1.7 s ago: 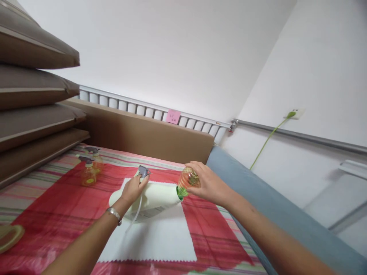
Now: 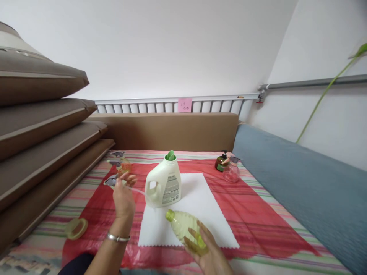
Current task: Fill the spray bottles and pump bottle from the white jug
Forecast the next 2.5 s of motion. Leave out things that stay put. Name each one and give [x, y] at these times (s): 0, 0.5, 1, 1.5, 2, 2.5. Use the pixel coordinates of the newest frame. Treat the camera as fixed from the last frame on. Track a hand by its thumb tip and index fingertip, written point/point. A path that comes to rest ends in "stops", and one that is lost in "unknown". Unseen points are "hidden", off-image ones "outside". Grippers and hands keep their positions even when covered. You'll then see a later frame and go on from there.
yellow clear spray bottle: [187, 230] [181, 229] [176, 230] [178, 229] [178, 238] [170, 235]
grey and white spray head: [113, 182] [118, 188] [144, 205] [143, 201] [146, 202] [136, 202]
left hand: [120, 178]/[128, 174] [130, 188]/[138, 181] [159, 202]/[167, 203] [156, 201]/[166, 203] [160, 205]/[168, 213] [149, 201]/[156, 208]
right hand: [203, 228]/[199, 221] [196, 229]/[191, 221] [191, 235]/[188, 221] [191, 252]/[197, 220] [200, 242]/[173, 251] [187, 265]/[185, 223]

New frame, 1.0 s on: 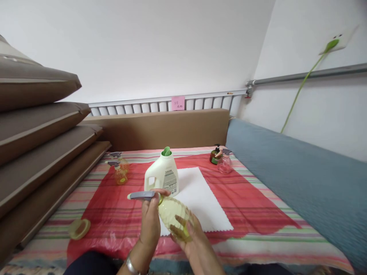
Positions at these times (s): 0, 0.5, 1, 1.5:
yellow clear spray bottle: [175, 217] [176, 215] [176, 223] [169, 221]
grey and white spray head: [143, 196] [142, 192] [145, 194] [136, 194]
left hand: [157, 193]/[165, 193] [154, 192]/[163, 193] [158, 195]/[166, 201] [148, 192]/[155, 198]
right hand: [188, 219]/[186, 209] [188, 232]/[193, 207] [196, 223]/[173, 235] [184, 242]/[183, 210]

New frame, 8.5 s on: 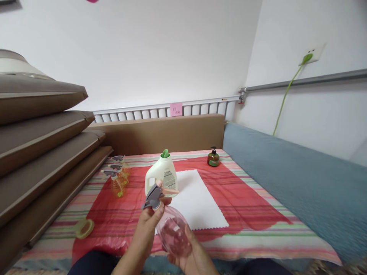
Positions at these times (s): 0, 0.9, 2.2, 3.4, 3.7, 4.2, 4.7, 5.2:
white jug with green spout: [163, 176] [163, 176] [163, 176] [168, 186] [173, 186] stops
pink clear spray bottle: [174, 232] [175, 227] [188, 228] [225, 182] [225, 170] [222, 168] [220, 164] [212, 158]
grey and peach spray head: [154, 198] [149, 199] [130, 178] [157, 169] [162, 168] [164, 168] stops
left hand: [162, 204]/[166, 197] [163, 204]/[158, 197] [130, 175]/[134, 170] [155, 166]/[159, 168] [163, 165]/[167, 167] [164, 165]/[169, 168] stops
right hand: [185, 222]/[172, 222] [187, 224]/[178, 214] [185, 215]/[181, 222] [235, 178]/[226, 172] [235, 166]/[230, 161] [226, 165]/[228, 157] [222, 163]/[225, 150] [213, 165]/[210, 144]

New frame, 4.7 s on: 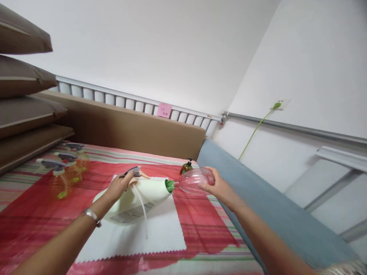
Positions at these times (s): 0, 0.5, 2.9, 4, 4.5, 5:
white jug with green spout: [138, 199] [137, 200] [132, 179] stops
pink clear spray bottle: [196, 182] [191, 175] hidden [134, 244] [129, 256] [127, 260]
grey and peach spray head: [134, 173] [135, 174] [88, 167] [100, 202] [99, 199] [94, 200]
left hand: [134, 170]/[139, 175] [135, 170]/[141, 176] [88, 165]/[91, 156] [103, 209]/[115, 208] [106, 207]/[116, 210] [103, 207]/[111, 211]
right hand: [198, 182]/[204, 167] [190, 184]/[192, 158] unknown

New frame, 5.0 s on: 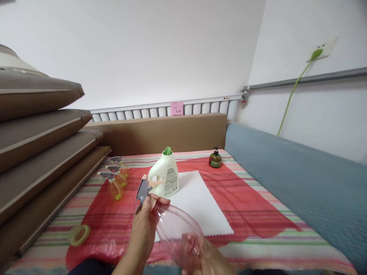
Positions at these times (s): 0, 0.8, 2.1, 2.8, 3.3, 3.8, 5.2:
pink clear spray bottle: [179, 235] [178, 237] [177, 242] [177, 244] [179, 245] [178, 241] [181, 238]
left hand: [150, 195]/[157, 198] [148, 198]/[156, 202] [149, 198]/[157, 203] [151, 201]/[159, 205] [148, 200]/[157, 204] [147, 201]/[157, 205] [151, 203]/[151, 198]
right hand: [198, 235]/[182, 235] [200, 225]/[174, 242] [197, 230]/[175, 246] [194, 229]/[175, 247] [195, 232]/[173, 255] [198, 238]/[175, 250] [195, 257]/[188, 223]

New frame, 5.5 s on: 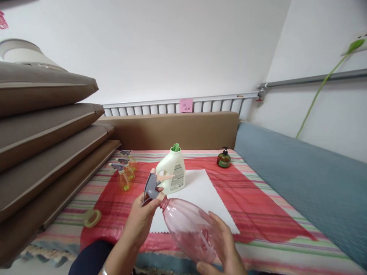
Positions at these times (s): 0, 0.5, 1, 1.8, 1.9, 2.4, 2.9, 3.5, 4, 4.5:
pink clear spray bottle: [191, 230] [191, 236] [191, 229] [191, 216] [190, 216] [191, 218] [190, 214] [190, 216] [191, 217] [194, 222]
grey and peach spray head: [152, 187] [155, 188] [153, 189] [147, 189] [146, 190] [147, 192] [146, 193] [147, 197] [148, 195] [150, 198]
left hand: [161, 197]/[159, 188] [164, 201]/[161, 184] [162, 198]/[159, 189] [156, 197]/[154, 194] [155, 197]/[154, 194] [157, 200]/[155, 195] [158, 198]/[156, 195] [158, 202]/[158, 199] [158, 200]/[158, 200] [163, 205]/[160, 201]
right hand: [199, 258]/[209, 215] [210, 225]/[188, 239] unknown

